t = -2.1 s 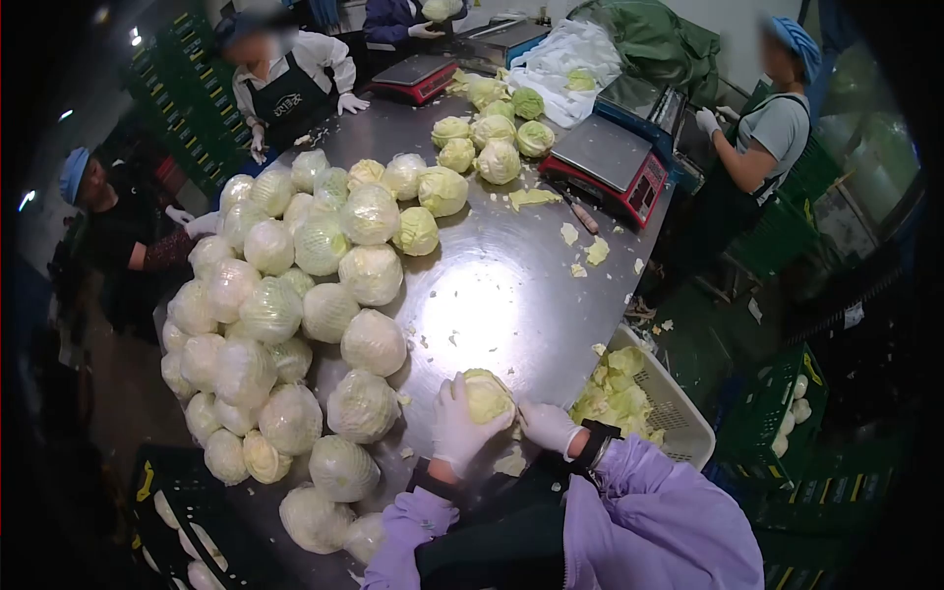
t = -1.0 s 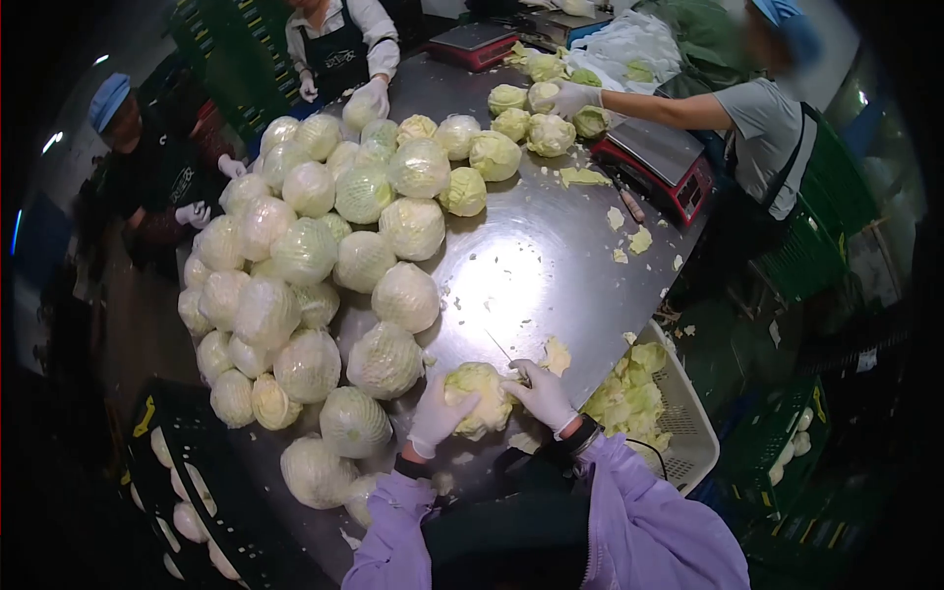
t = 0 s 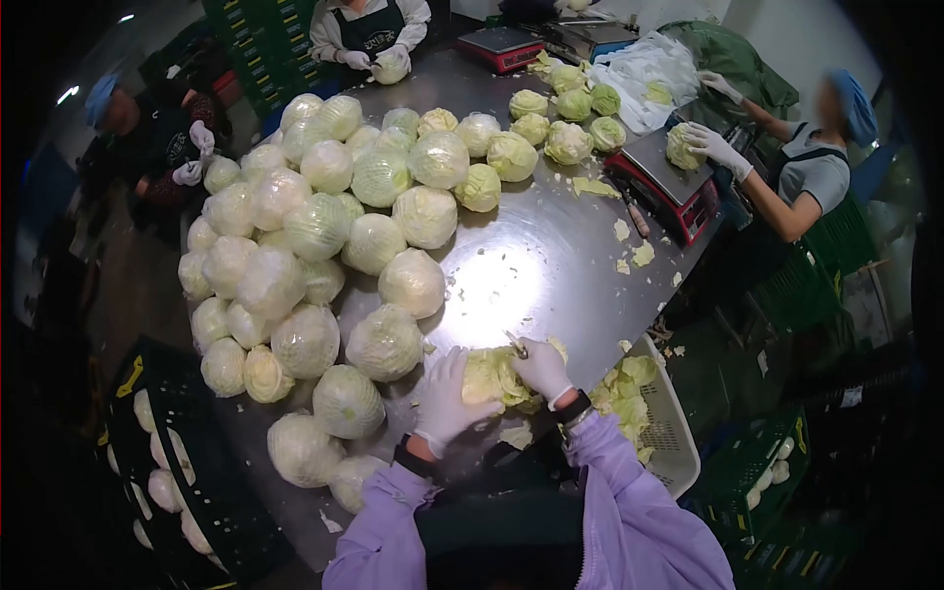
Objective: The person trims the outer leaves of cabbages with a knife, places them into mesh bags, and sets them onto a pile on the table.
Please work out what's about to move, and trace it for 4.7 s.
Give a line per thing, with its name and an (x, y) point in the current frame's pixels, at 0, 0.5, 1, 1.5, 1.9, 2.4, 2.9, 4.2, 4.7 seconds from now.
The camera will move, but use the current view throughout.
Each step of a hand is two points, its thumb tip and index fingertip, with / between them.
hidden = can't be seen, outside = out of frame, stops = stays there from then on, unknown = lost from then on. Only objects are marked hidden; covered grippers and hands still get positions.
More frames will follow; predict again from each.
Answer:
curved knife with wooden handle: (515, 342) (579, 341) (553, 337) (522, 332) (513, 351) (574, 354) (607, 362) (492, 365) hidden
large pale green cabbage: (488, 381) (462, 393) (486, 380) (463, 406) (458, 390) (480, 371) (464, 368) (482, 376) (492, 376)
left hand: (498, 403)/(457, 354) (484, 413)/(449, 366) (507, 400)/(473, 362) (466, 445)/(448, 379) (448, 386)/(438, 363) (457, 366)/(481, 353) (422, 369)/(466, 356) (493, 380)/(462, 353) (493, 380)/(461, 352)
right hand: (511, 358)/(517, 354) (583, 364)/(589, 358) (498, 376)/(504, 357) (513, 346)/(525, 332) (507, 367)/(501, 364) (555, 385)/(552, 370) (589, 374)/(602, 343) (505, 384)/(515, 354) (527, 349)/(528, 348)

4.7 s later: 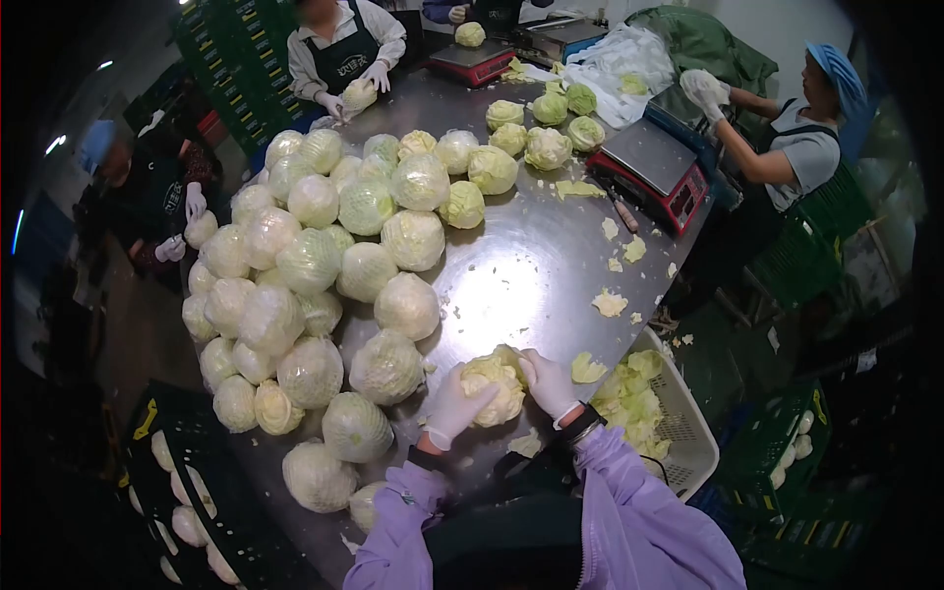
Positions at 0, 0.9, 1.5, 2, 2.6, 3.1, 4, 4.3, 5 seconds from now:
curved knife with wooden handle: hidden hidden (487, 362) (599, 384) (541, 371) (572, 299) (517, 249) (532, 318) (521, 398)
large pale green cabbage: (491, 389) (500, 394) (467, 403) (468, 400) (502, 386) (567, 251) (578, 169) stops
small yellow-green cabbage: (462, 205) (462, 205) (462, 205) (462, 205) (462, 205) (462, 205) (487, 236) (508, 330) (492, 428)
left hand: (493, 393)/(460, 368) (510, 420)/(479, 368) (488, 426)/(454, 379) (443, 385)/(473, 376) (473, 399)/(493, 396) (456, 382)/(468, 381) (453, 377)/(460, 373) (456, 381)/(449, 359) (505, 442)/(470, 402)
right hand: (523, 360)/(525, 358) (513, 372)/(522, 363) (483, 392)/(483, 377) (599, 401)/(604, 387) (542, 360)/(510, 374) (592, 268)/(572, 264) (511, 232)/(502, 247) (539, 303)/(516, 321) (525, 421)/(525, 407)

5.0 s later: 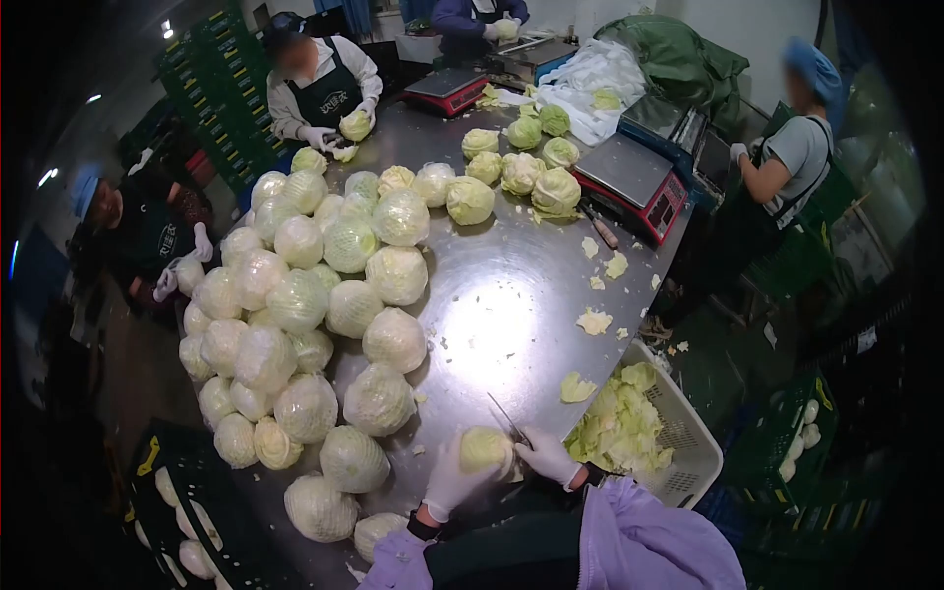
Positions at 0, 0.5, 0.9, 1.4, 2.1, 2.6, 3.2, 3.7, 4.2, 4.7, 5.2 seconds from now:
curved knife with wooden handle: (510, 422) (510, 454) (508, 440) (500, 428) (486, 388) (509, 420) (482, 425) (506, 401) (472, 418) (470, 427) (479, 419)
small yellow-green cabbage: (484, 453) (486, 453) (489, 454) (481, 441) (483, 439) (479, 442) (478, 437) (477, 440) (478, 444) (476, 432) (482, 431)
left hand: (497, 465)/(461, 429) (505, 466)/(466, 436) (504, 470)/(466, 437) (492, 450)/(466, 420) (488, 454)/(457, 414) (485, 453)/(455, 424) (486, 441)/(456, 422) (475, 449)/(462, 432) (472, 440)/(460, 420) (461, 428)/(467, 414) (464, 425)/(462, 407)
right hand: (516, 443)/(515, 430) (531, 475)/(531, 462) (518, 452)/(519, 445) (505, 436)/(503, 413) (496, 406)/(492, 399) (518, 436)/(514, 430) (498, 436)/(501, 414) (516, 418)/(514, 418) (490, 438)/(486, 409) (488, 435)/(489, 403) (491, 429)/(489, 401)

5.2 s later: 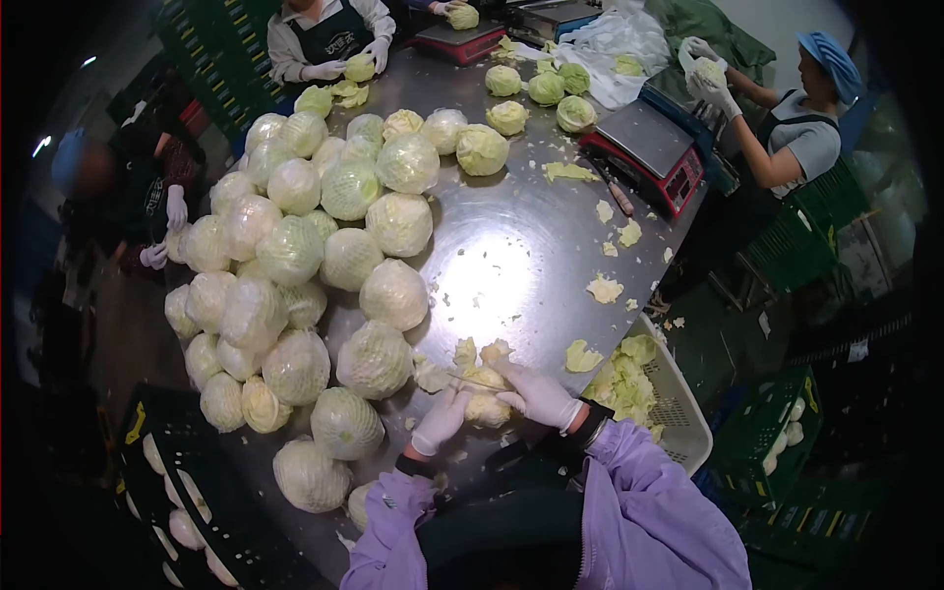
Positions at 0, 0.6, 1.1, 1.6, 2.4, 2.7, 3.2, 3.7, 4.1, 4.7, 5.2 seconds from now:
curved knife with wooden handle: (484, 386) (509, 332) (511, 334) (543, 343) (527, 365) (467, 401) (521, 334) (521, 346) (538, 358) (512, 354) (495, 364)
small yellow-green cabbage: (485, 398) (494, 398) (489, 399) (482, 400) (472, 396) (469, 397) (469, 402) (451, 401) (435, 381) (459, 392) (445, 388)
left hand: (467, 391)/(464, 370) (501, 412)/(474, 366) (484, 425)/(476, 379) (497, 430)/(472, 372) (485, 427)/(458, 374) (483, 429)/(467, 374) (476, 432)/(456, 371) (442, 396)/(434, 373) (436, 392)/(407, 364) (427, 386)/(471, 368) (415, 395)/(440, 359)
right hand: (497, 397)/(495, 367) (509, 357)/(516, 353) (509, 358)/(516, 357) (538, 375)/(541, 376) (531, 390)/(537, 382) (498, 403)/(493, 393) (512, 347)/(520, 342) (517, 377)/(522, 350) (525, 391)/(515, 382) (500, 392)/(508, 356) (494, 388)/(483, 385)

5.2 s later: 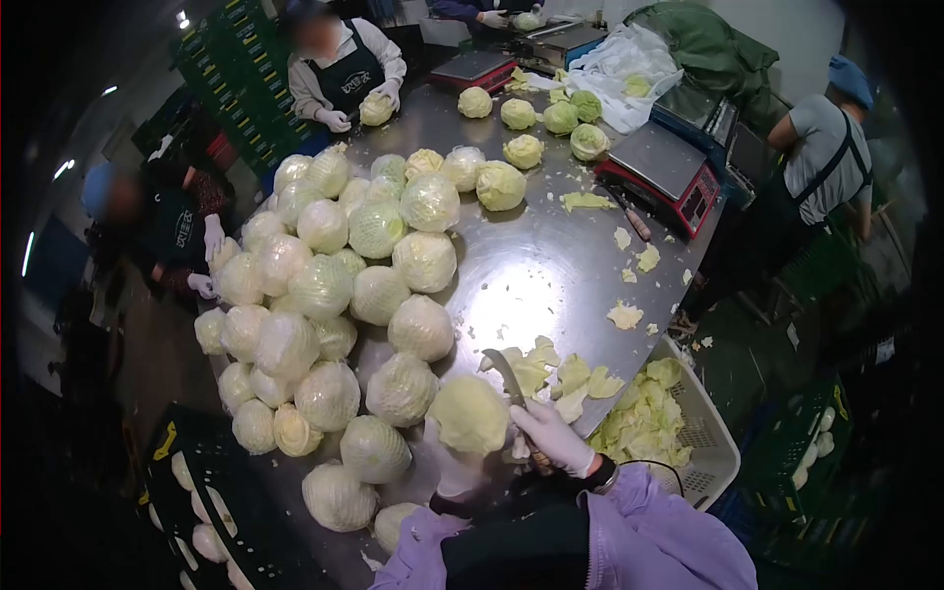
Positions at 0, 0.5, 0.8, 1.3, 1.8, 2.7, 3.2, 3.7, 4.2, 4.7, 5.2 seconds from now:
curved knife with wooden handle: (515, 392) (554, 377) (570, 351) (505, 302) (600, 338) (493, 429) (535, 429) (569, 419) (621, 390) (563, 447) (560, 434)
small yellow-green cabbage: (469, 416) (463, 400) (560, 322) (523, 151) stops
small pale yellow cabbage: (297, 429) (297, 429) (297, 429) (297, 429) (297, 429) (295, 428) (302, 435) (513, 426) (519, 413) (530, 447) (530, 451)
left hand: (437, 421)/(462, 388) (431, 404)/(458, 377) (496, 382)/(489, 360) (551, 398)/(539, 370) (342, 501)/(341, 484) (290, 454)/(254, 433) (285, 436)/(271, 421) (513, 454)/(478, 404) (540, 439)/(526, 401) (559, 461)/(529, 418) (555, 467)/(528, 425)
right hand: (513, 415)/(504, 412) (540, 398)/(540, 387) (583, 315)/(551, 321) (491, 305)/(487, 295) (599, 365)/(589, 350) (483, 452)/(478, 426) (524, 451)/(522, 428) (563, 441)/(556, 420) (603, 408)/(604, 393) (574, 475)/(576, 455) (567, 464)/(561, 451)

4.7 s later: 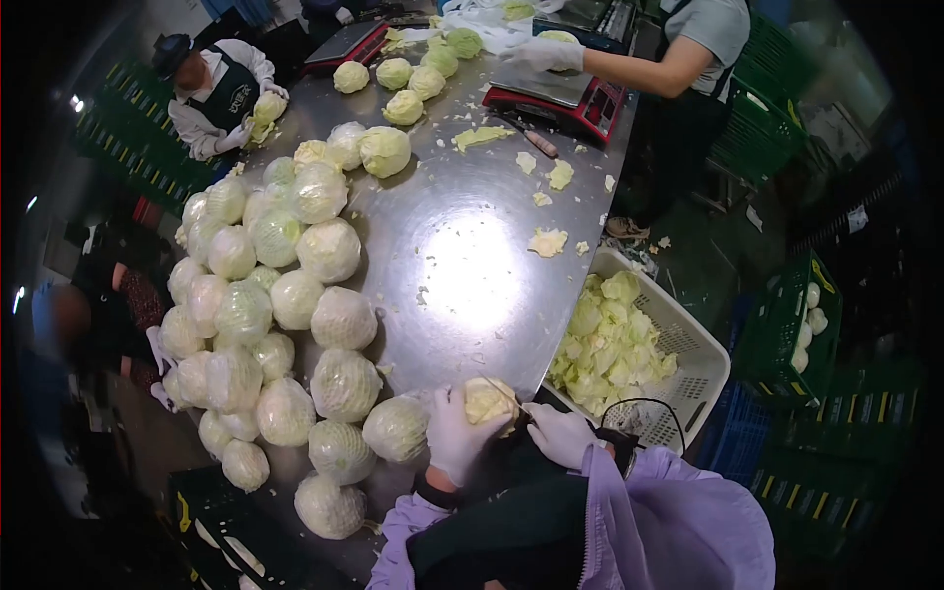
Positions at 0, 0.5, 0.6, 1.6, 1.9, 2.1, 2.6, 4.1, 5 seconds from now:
curved knife with wooden handle: (510, 401) (508, 386) (506, 381) (509, 337) (483, 364) (486, 353) (512, 321) (540, 343) (492, 334)
small pale yellow cabbage: (487, 406) (489, 409) (483, 408) (490, 370) (478, 364) (480, 360) (478, 386) (477, 379) (496, 366)
left hand: (506, 418)/(462, 381) (508, 424)/(465, 389) (499, 427)/(454, 390) (502, 393)/(463, 353) (498, 385)/(458, 353) (502, 379)/(461, 350) (493, 414)/(455, 364) (495, 404)/(434, 356) (510, 382)/(466, 345)
right hand: (531, 427)/(528, 406) (524, 417)/(515, 403) (519, 410)/(506, 389) (523, 352)/(517, 337) (504, 380)/(506, 341) (506, 373)/(504, 342) (517, 335)/(515, 320) (527, 380)/(524, 352) (513, 351)/(514, 341)

